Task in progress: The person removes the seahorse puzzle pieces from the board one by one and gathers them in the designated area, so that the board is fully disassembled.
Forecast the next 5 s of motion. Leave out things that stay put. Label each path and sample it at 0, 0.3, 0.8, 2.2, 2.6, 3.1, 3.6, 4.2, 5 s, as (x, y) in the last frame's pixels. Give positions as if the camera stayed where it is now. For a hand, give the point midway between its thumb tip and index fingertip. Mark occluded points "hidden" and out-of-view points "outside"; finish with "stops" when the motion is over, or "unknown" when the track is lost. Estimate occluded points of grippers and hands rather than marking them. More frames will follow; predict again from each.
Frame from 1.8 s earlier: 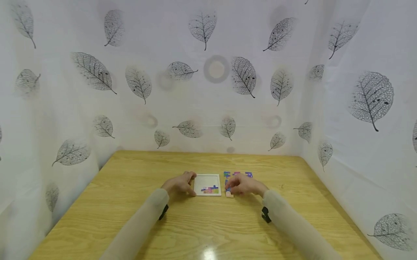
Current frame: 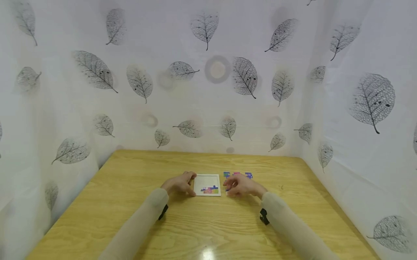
pink and purple puzzle piece: (207, 191) (207, 191) (207, 191) (206, 191) (206, 190) (206, 189) (206, 189) (208, 185) (218, 187)
right hand: (225, 191) (218, 190) (208, 189) (205, 193) (205, 192) (204, 189) (204, 188) (205, 184) (220, 186)

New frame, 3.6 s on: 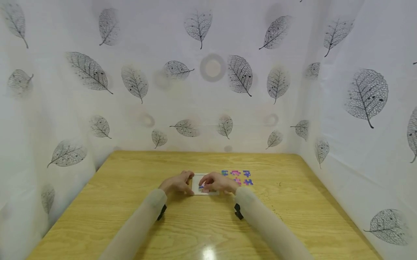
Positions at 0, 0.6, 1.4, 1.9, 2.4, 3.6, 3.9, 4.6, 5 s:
pink and purple puzzle piece: (203, 188) (205, 184) (216, 186) (227, 182) (234, 185) (238, 190) stops
right hand: (201, 187) (203, 183) (217, 185) (225, 183) (232, 187) (238, 191) stops

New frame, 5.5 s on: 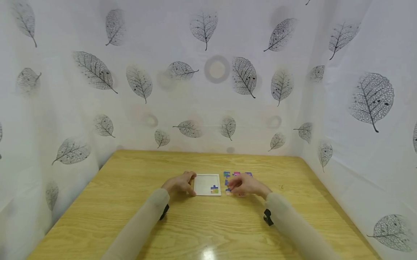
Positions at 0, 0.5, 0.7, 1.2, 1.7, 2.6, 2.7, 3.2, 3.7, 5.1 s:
blue and yellow-green puzzle piece: (214, 190) (214, 190) (214, 190) (214, 190) (214, 190) (214, 189) (214, 189) (214, 188) (213, 186) (250, 187)
right hand: (230, 190) (220, 189) (218, 189) (214, 190) (213, 191) (213, 191) (213, 192) (212, 190) (211, 184) (247, 186)

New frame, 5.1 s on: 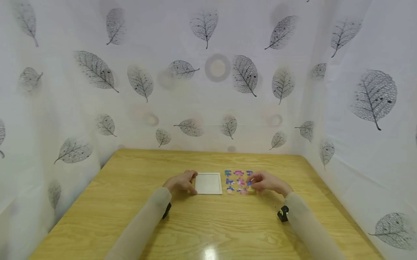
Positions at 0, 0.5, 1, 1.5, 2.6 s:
right hand: (249, 185) (254, 189) (253, 189) (252, 191) (253, 193)

